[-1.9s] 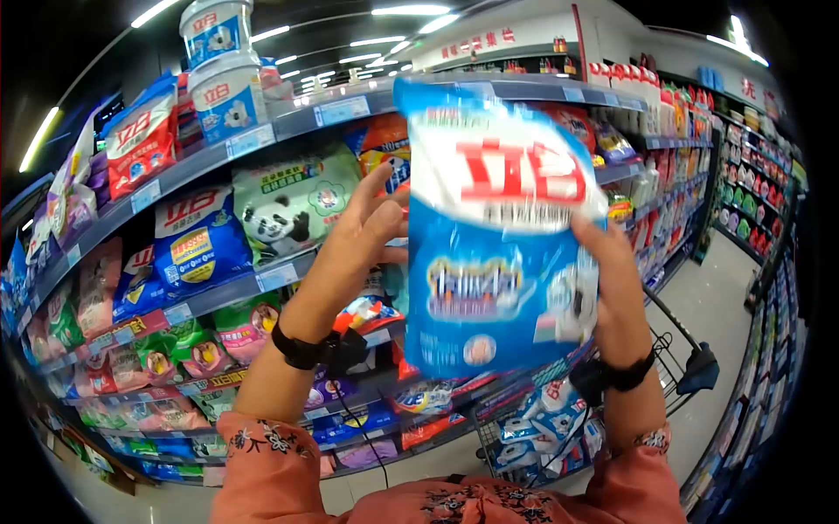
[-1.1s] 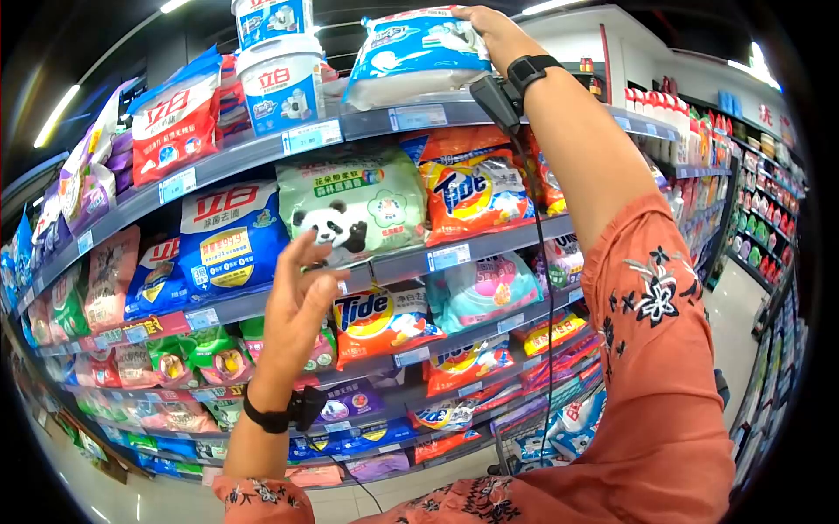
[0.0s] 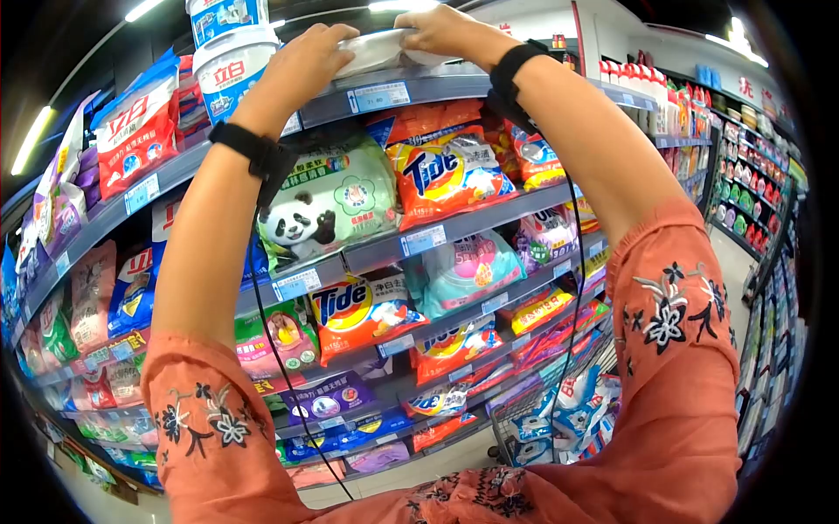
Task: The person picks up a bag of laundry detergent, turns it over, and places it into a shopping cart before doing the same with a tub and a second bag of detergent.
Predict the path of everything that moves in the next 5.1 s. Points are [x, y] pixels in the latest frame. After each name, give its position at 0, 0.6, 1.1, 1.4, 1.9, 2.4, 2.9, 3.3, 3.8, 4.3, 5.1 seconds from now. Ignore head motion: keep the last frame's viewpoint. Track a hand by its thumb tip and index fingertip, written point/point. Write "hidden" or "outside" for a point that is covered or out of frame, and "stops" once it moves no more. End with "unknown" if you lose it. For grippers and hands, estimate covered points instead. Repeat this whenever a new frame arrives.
blue and white Liby detergent bag: [381, 51] [396, 61] hidden hidden hidden hidden hidden hidden hidden hidden hidden
blue and white Liby detergent bag: hidden hidden [578, 387] [578, 387] [582, 383] [578, 386] [592, 373] [633, 362] [630, 388] [605, 422] [591, 431]
left hand: [347, 53]/[348, 31] [378, 55]/[364, 55] unknown
right hand: [399, 47]/[395, 27] [416, 60]/[421, 56] unknown

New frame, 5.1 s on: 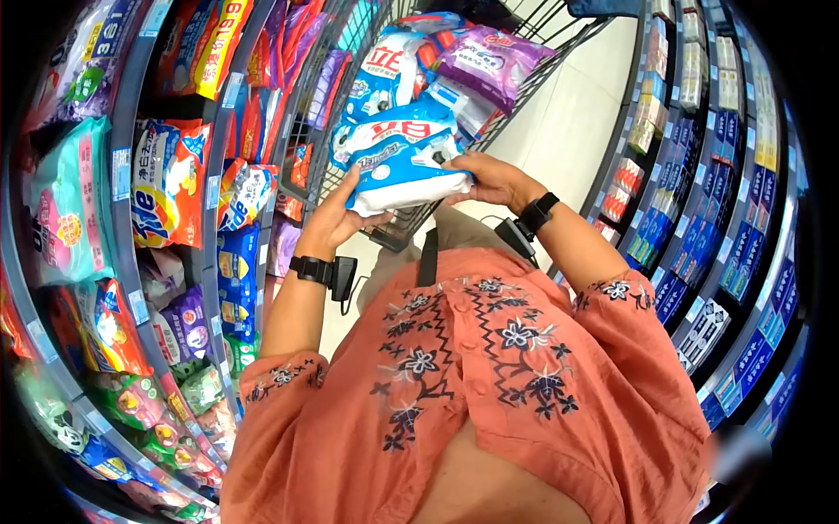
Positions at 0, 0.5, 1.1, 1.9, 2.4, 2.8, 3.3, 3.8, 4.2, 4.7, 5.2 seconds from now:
blue and white Liby detergent bag: [404, 157] [408, 170] [274, 150] [236, 228] [184, 261] [175, 248] [171, 264] [182, 261] [148, 294] [71, 383] hidden
left hand: [355, 166]/[375, 164] [384, 174]/[381, 163] [235, 218]/[223, 164] [169, 277]/[191, 228] [128, 324]/[139, 272] [110, 323]/[123, 273] [104, 344]/[110, 288] [111, 339]/[119, 284] [110, 360]/[117, 308] [82, 454]/[64, 405] unknown
right hand: [445, 165]/[435, 162] [447, 164]/[433, 167] [393, 157]/[357, 105] [300, 209]/[280, 172] [216, 254]/[230, 217] outside outside outside [230, 430]/[250, 404] [174, 415]/[110, 322] unknown

